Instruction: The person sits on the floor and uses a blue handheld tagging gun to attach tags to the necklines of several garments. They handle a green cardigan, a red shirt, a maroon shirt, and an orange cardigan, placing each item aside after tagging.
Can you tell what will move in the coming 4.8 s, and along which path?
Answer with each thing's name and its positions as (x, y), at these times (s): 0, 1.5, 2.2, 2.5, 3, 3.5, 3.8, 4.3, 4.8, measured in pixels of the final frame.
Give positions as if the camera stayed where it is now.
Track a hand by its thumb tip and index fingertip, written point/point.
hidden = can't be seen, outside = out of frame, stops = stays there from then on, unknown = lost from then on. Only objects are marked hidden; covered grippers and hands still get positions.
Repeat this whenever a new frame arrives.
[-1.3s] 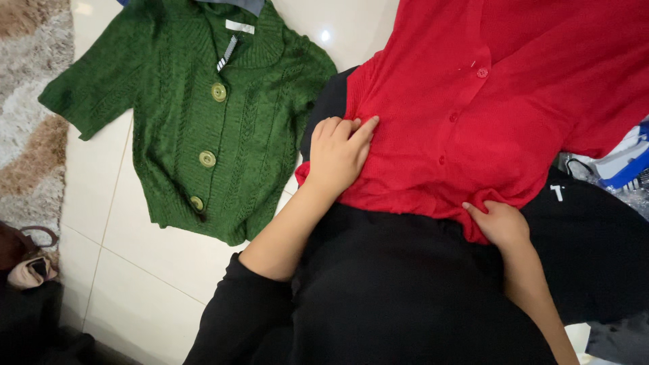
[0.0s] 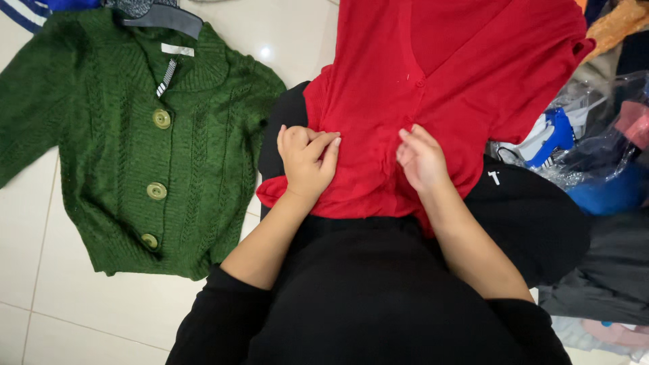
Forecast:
red buttoned shirt: (416, 96) (412, 92) (423, 95) (432, 99) (450, 103) (436, 155) (409, 152) (405, 135) (412, 132)
black plastic hanger: hidden outside outside outside outside (513, 46) (471, 53) (437, 40) (489, 28)
left hand: (337, 146)/(338, 143) (340, 148)/(339, 145) (341, 142)/(340, 137) (347, 133)/(331, 115) (388, 7)/outside (304, 227)/(307, 234) (333, 162)/(315, 150) (361, 155)/(364, 141) (364, 156)/(369, 145)
right hand: (400, 137)/(410, 142) (392, 138)/(377, 144) (525, 191)/(531, 188) (502, 150)/(506, 147) (629, 62)/(636, 51) (519, 251)/(535, 270) (521, 205)/(515, 198) (480, 110)/(486, 112) (514, 119)/(521, 130)

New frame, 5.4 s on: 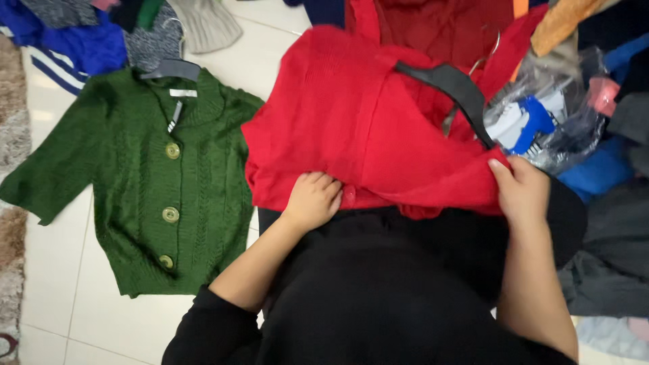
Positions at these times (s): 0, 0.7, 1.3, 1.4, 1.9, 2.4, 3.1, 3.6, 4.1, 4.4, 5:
red buttoned shirt: (375, 142) (364, 149) (362, 155) (363, 156) (360, 156) (361, 154) (353, 156) (352, 155) (353, 153) stops
black plastic hanger: (454, 83) (396, 119) (394, 119) (395, 119) (392, 120) (394, 124) (385, 129) stops
blue tagging gun: (531, 122) (531, 122) (531, 122) (531, 122) (531, 122) (531, 122) (540, 115) (547, 126) stops
left hand: (343, 197)/(339, 194) (311, 213)/(311, 211) (318, 211)/(317, 213) (317, 207)/(314, 213) (349, 180)/(349, 178) (370, 132)/(376, 109) (358, 125)/(356, 112) (359, 123)/(357, 114) (358, 123)/(355, 116) (360, 123)/(358, 117) (391, 163)/(397, 162)
right hand: (495, 167)/(503, 183) (440, 179)/(452, 177) (437, 179)/(452, 181) (437, 178)/(452, 181) (434, 180)/(450, 180) (434, 182)/(449, 182) (530, 133)/(535, 123) (510, 138)/(530, 135) (501, 141)/(517, 143) (520, 138)/(525, 142) (449, 160)/(449, 157)

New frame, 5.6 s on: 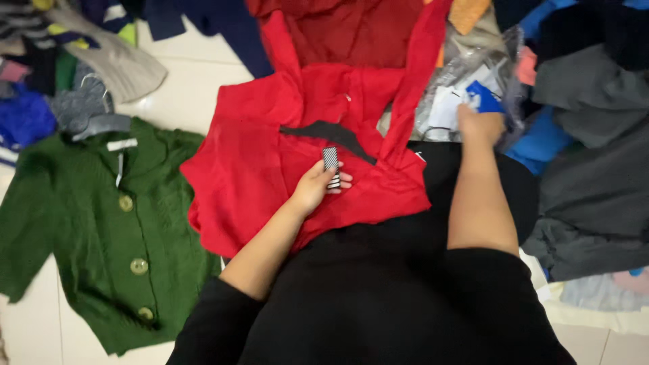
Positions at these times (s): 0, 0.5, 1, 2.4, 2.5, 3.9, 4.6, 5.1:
red buttoned shirt: (309, 162) (309, 162) (309, 162) (304, 157) (304, 158) (286, 157) (285, 159) (283, 163)
black plastic hanger: (333, 132) (333, 132) (333, 132) (333, 132) (333, 132) (342, 168) (335, 155) (337, 153)
blue tagging gun: (484, 99) (388, 159) (370, 159) (378, 196) (382, 195) (270, 194) (298, 206) (297, 202)
black and white striped tag: (331, 167) (335, 172) (337, 175) (338, 196) (341, 197) (224, 209) (260, 215) (259, 213)
left hand: (334, 174)/(341, 170) (339, 173)/(348, 171) (341, 179)/(349, 175) (250, 145)/(253, 150) (245, 154)/(250, 154) (213, 209)/(198, 199) (195, 203)/(196, 194) (196, 200)/(194, 198)
right hand: (466, 119)/(490, 122) (382, 200)/(401, 166) (365, 201)/(382, 165) (380, 209)/(359, 201) (387, 209)/(355, 189) (254, 210)/(230, 189) (287, 223)/(266, 201) (284, 219)/(265, 198)

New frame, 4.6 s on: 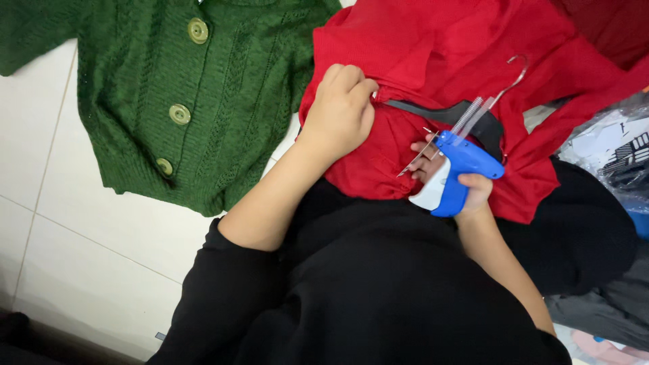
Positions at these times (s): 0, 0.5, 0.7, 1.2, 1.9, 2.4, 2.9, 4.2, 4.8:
red buttoned shirt: (431, 96) (432, 100) (431, 101) (430, 103) (432, 103) (433, 100) (444, 102) (436, 91) (429, 97)
black plastic hanger: (479, 122) (483, 121) (483, 120) (483, 122) (488, 125) (489, 126) (499, 130) (488, 123) (488, 130)
blue tagging gun: (458, 168) (462, 164) (461, 165) (461, 164) (462, 165) (456, 168) (458, 171) (458, 156) (446, 152)
black and white striped tag: (418, 156) (419, 154) (418, 153) (418, 154) (419, 154) (411, 160) (415, 161) (408, 151) (398, 147)
left hand: (367, 105)/(376, 94) (380, 104)/(381, 100) (382, 105)/(382, 102) (381, 107)/(378, 105) (376, 117)/(354, 121) (358, 106)/(373, 114) (374, 113)/(367, 115) (399, 126)/(407, 105) (391, 117)/(398, 95)
right hand: (461, 187)/(428, 144) (464, 182)/(428, 140) (465, 182)/(429, 140) (463, 181)/(428, 140) (465, 183)/(429, 140) (461, 187)/(424, 142) (463, 189)/(425, 146) (464, 176)/(424, 135) (451, 169)/(417, 134)

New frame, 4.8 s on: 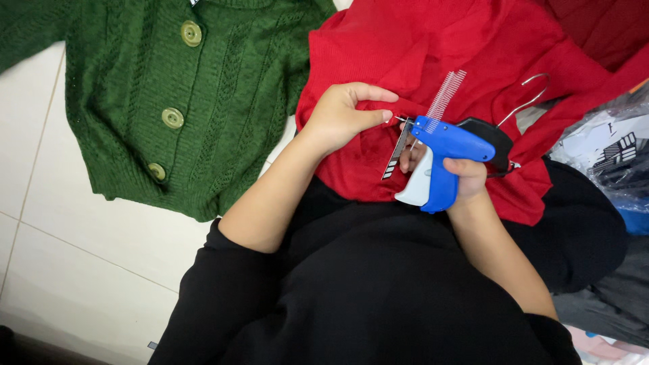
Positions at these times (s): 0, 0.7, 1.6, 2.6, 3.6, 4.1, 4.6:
blue tagging gun: (444, 156) (439, 153) (434, 153) (431, 154) (436, 154) stops
right hand: (449, 173)/(415, 139) (447, 167)/(407, 137) (444, 161)/(407, 141) (440, 161)/(405, 138) (443, 163)/(404, 133) (443, 163)/(409, 139) (449, 164)/(415, 140)

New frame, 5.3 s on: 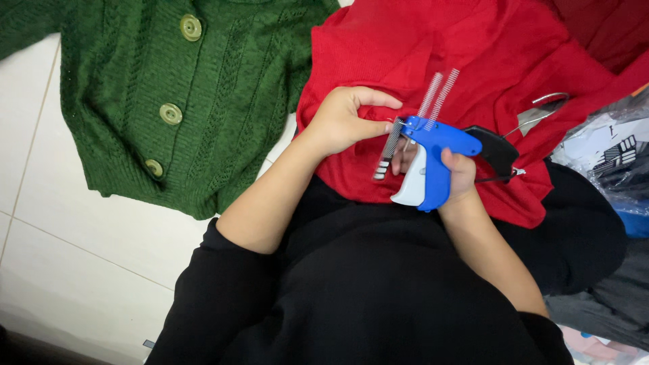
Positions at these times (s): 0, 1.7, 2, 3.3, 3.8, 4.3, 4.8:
red buttoned shirt: (426, 101) (475, 114) (475, 113) (598, 108) outside (370, 53) (341, 30)
black plastic hanger: (493, 142) (507, 142) (507, 142) outside outside outside outside
blue tagging gun: (434, 155) outside (627, 138) hidden hidden hidden hidden
black and white striped tag: (387, 150) (395, 134) (395, 136) outside outside hidden hidden
left hand: (394, 134)/(401, 108) (395, 125)/(393, 107) (398, 127)/(393, 106) (475, 157)/(466, 70) (470, 138)/(466, 129) (110, 161)/(104, 127) (179, 103)/(151, 90)
right hand: (448, 158)/(408, 142) (642, 194)/(641, 169) (615, 176)/(620, 176) outside outside outside outside

